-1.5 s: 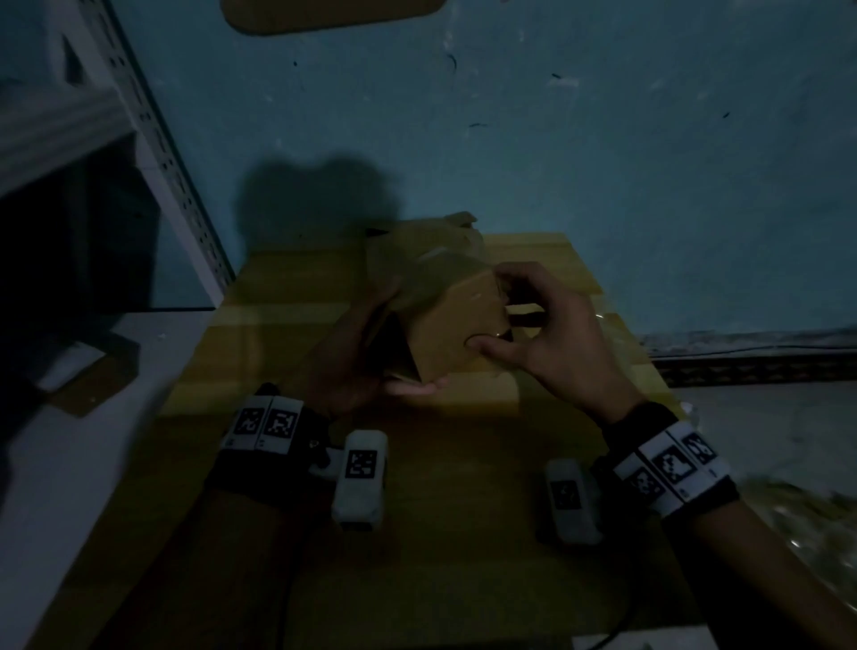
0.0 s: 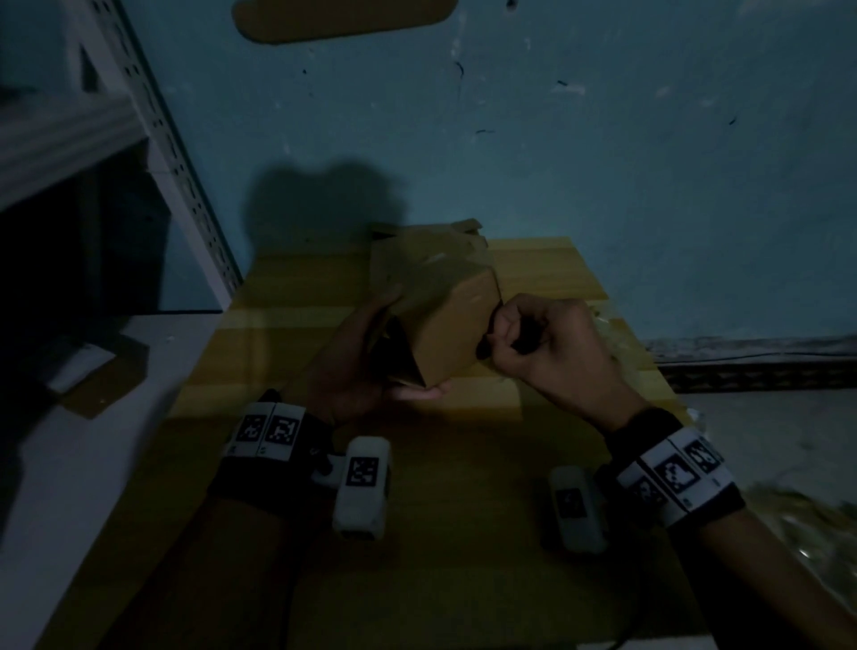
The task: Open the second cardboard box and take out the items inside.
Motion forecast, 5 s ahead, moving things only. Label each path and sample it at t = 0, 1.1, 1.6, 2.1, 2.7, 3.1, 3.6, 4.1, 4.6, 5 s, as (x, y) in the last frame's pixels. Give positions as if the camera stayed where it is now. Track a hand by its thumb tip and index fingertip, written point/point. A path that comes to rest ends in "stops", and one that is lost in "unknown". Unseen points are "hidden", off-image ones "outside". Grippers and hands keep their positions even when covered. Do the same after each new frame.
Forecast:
small brown cardboard box: (437, 322) (434, 323) (438, 313) (433, 312) (455, 329) (455, 334) (453, 335) (452, 323) (445, 327) (443, 323)
left hand: (404, 292)/(442, 318) (399, 292)/(435, 317) (388, 286)/(435, 311) (387, 288)/(433, 318) (415, 298)/(449, 331) (419, 301)/(452, 332) (418, 302)/(452, 332) (415, 294)/(443, 319) (410, 295)/(444, 325) (405, 291)/(449, 317)
right hand: (489, 347)/(495, 345) (478, 342)/(496, 341) (531, 294)/(536, 307) (566, 252)/(537, 265) (481, 344)/(482, 266) (484, 351)/(485, 279) (473, 344)/(482, 279) (476, 332)/(510, 310) (477, 326)/(493, 325) (496, 315)/(507, 323)

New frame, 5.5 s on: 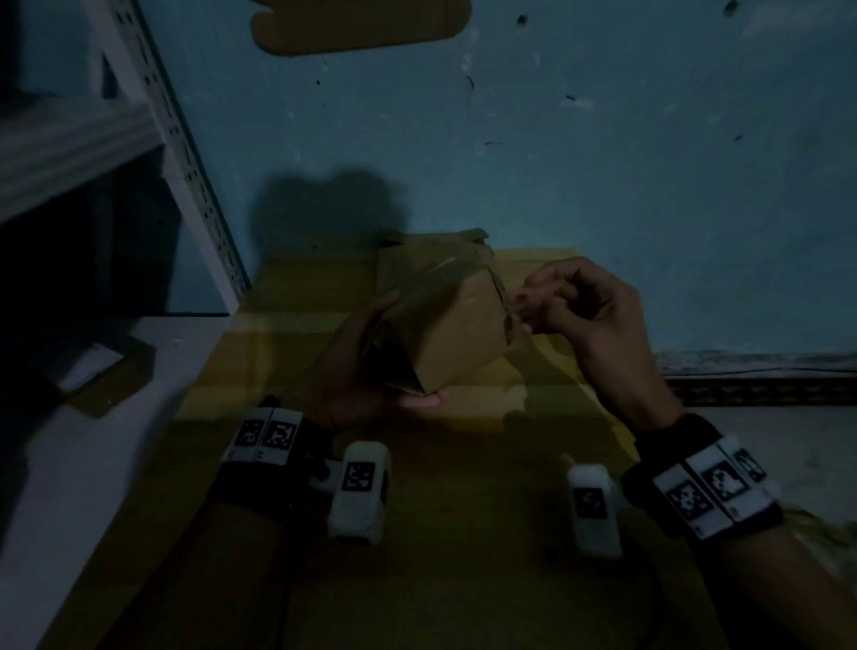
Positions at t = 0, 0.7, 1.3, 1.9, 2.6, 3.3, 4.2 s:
small brown cardboard box: (442, 327) (440, 328) (446, 325) (447, 341) (445, 339) (461, 304) (435, 302)
strip of clear packing tape: (516, 311) (515, 309) (514, 307) (520, 318) (533, 311) (528, 289) (537, 290)
left hand: (398, 294)/(442, 321) (400, 294)/(452, 325) (402, 302)/(451, 350) (407, 311)/(451, 346) (417, 311)/(447, 342) (399, 279)/(406, 298) (402, 295)/(396, 291)
right hand: (534, 297)/(531, 290) (488, 359)/(518, 320) (523, 309)/(530, 312) (530, 306)/(535, 277) (555, 292)/(532, 279) (544, 282)/(549, 311) (596, 264)/(584, 279)

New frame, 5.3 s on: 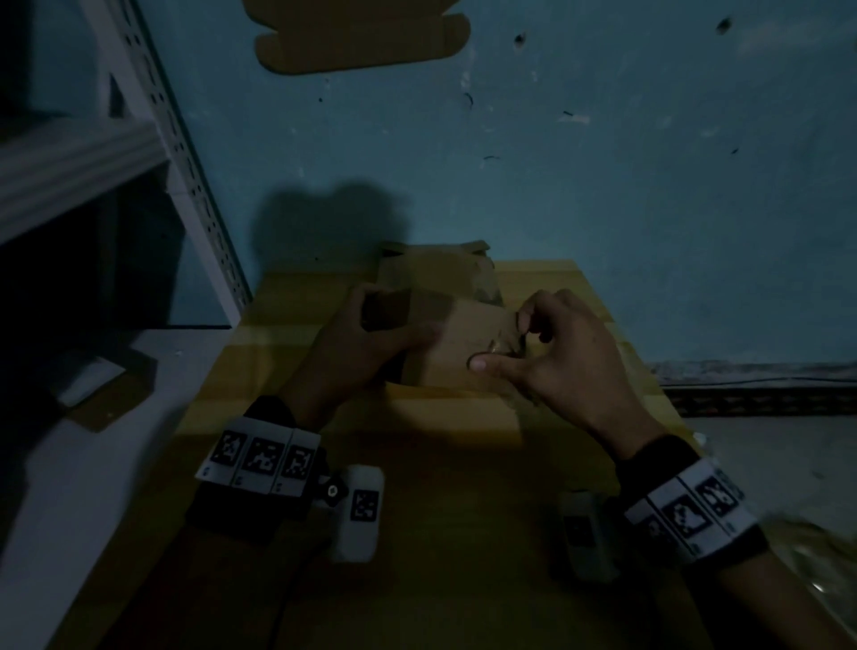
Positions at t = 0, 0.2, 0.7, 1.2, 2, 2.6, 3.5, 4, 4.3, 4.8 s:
small brown cardboard box: (449, 339) (445, 341) (449, 319) (446, 320) (430, 299) (441, 300) (442, 319) (445, 321) (451, 320) (440, 319)
strip of clear packing tape: (503, 346) (500, 348) (521, 328) (535, 328) (530, 330) (534, 340) (529, 375) (517, 405) (521, 410) (504, 409)
left hand: (438, 323)/(408, 297) (445, 325)/(405, 293) (418, 302)/(395, 271) (403, 311)/(398, 288) (408, 334)/(367, 239) (420, 354)/(385, 242) (437, 361)/(405, 260) stops
right hand: (474, 368)/(524, 340) (476, 366)/(506, 360) (532, 319)/(544, 331) (552, 319)/(584, 333) (564, 301)/(558, 311) (533, 301)/(557, 316) (515, 329)/(528, 332) (525, 330)/(530, 337) (533, 325)/(540, 332) (500, 336)/(532, 335)

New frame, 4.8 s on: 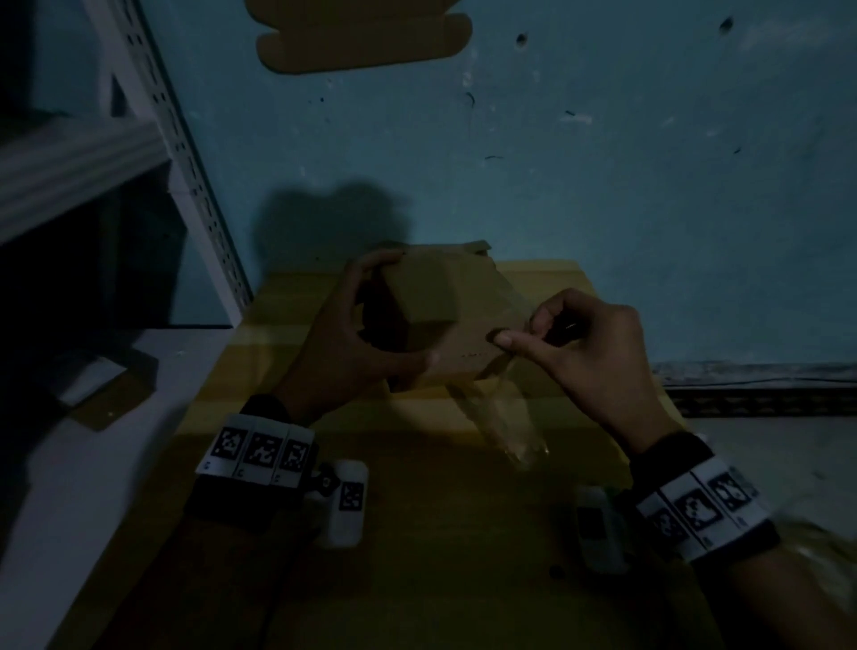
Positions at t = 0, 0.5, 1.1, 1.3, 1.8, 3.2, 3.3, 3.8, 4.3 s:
small brown cardboard box: (442, 319) (452, 317) (467, 316) (471, 313) (472, 327) (466, 315) stops
strip of clear packing tape: (506, 409) (528, 397) (537, 385) (545, 363) (546, 396) (491, 408) stops
left hand: (436, 357)/(402, 259) (444, 359)/(410, 261) (470, 366)/(426, 264) (475, 364)/(429, 264) (472, 372)/(433, 276) (463, 392)/(438, 275) (463, 392)/(438, 276) (467, 384)/(441, 272) (462, 383)/(434, 268)
right hand: (502, 335)/(534, 335) (535, 311)/(540, 325) (546, 326)/(565, 331) (551, 316)/(568, 321) (549, 332)/(567, 334) (533, 327)/(540, 331) (531, 330)/(537, 339) (551, 316)/(552, 333) (533, 302)/(557, 330)

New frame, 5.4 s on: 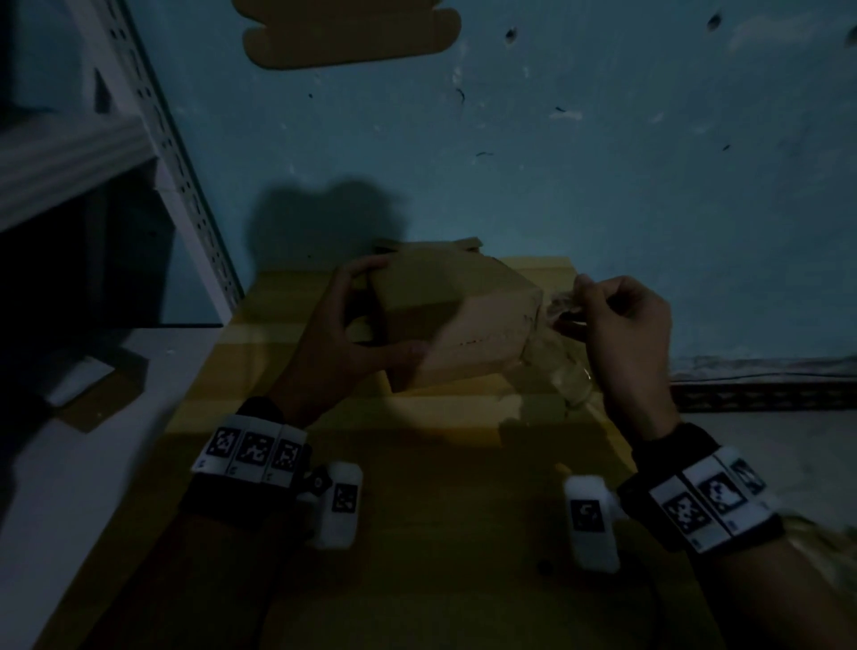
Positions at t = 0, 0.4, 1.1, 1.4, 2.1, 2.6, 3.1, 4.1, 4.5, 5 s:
small brown cardboard box: (453, 322) (448, 331) (442, 325) (443, 326) (444, 322) (428, 307) (418, 303) (405, 300) (417, 315) (444, 323)
strip of clear packing tape: (560, 357) (552, 360) (500, 337) (528, 351) (526, 348) (523, 341) (520, 336) (516, 315) (528, 327) (529, 327)
left hand: (428, 345)/(391, 265) (413, 335)/(390, 272) (407, 313)/(386, 279) (406, 313)/(387, 282) (411, 306)/(387, 276) (392, 287)/(382, 276) (372, 277)/(374, 280) (355, 271)/(359, 281) (366, 279)/(377, 297) (387, 307)/(404, 314)
right hand: (585, 276)/(573, 307) (558, 303)/(545, 281) (489, 358)/(510, 291) (520, 323)/(521, 302) (525, 312)/(526, 308) (531, 311)/(536, 308) (529, 316)/(539, 315) (550, 299)/(533, 301) (499, 318)/(539, 309) (526, 294)/(531, 306)

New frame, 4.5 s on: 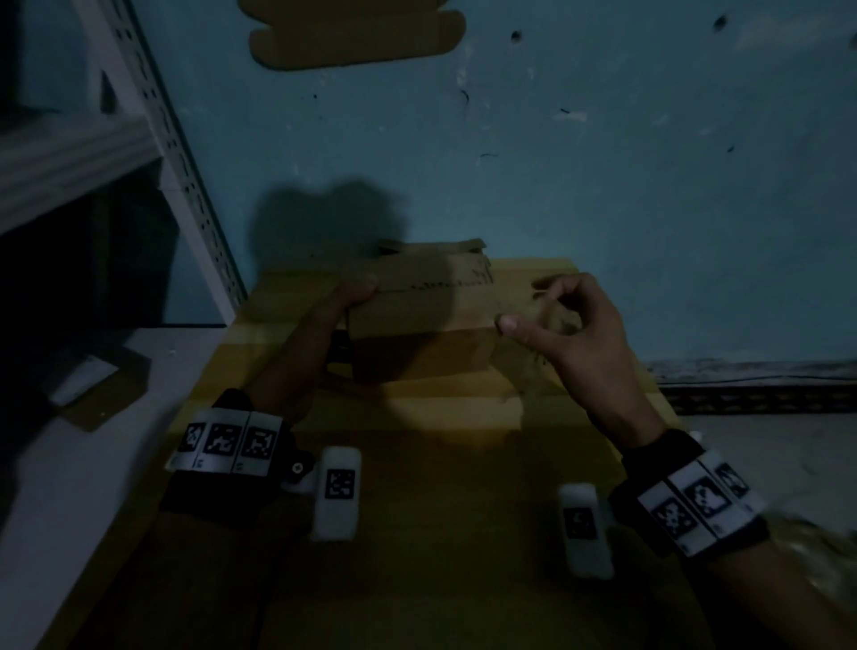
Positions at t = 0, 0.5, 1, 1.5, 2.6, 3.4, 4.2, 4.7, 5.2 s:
small brown cardboard box: (422, 316) (449, 325) (447, 341) (434, 339) (424, 335) (392, 325) (418, 348) (416, 354) (418, 356)
strip of clear packing tape: (533, 328) (535, 329) (539, 344) (524, 351) (522, 310) (550, 320) (562, 317) (583, 310) (569, 322)
left hand: (371, 280)/(382, 298) (394, 308)/(409, 315) (431, 331)/(407, 292) (425, 323)/(394, 285) (406, 288)/(392, 293) (343, 267)/(371, 273) (394, 285)/(406, 304) (380, 284)/(407, 300) (361, 277)/(402, 294)
right hand: (504, 320)/(544, 311) (531, 295)/(536, 308) (529, 302)/(540, 317) (522, 305)/(531, 333) (500, 320)/(523, 327) (550, 295)/(556, 313) (555, 316)/(573, 318) (581, 294)/(595, 311) (585, 310)/(597, 316)

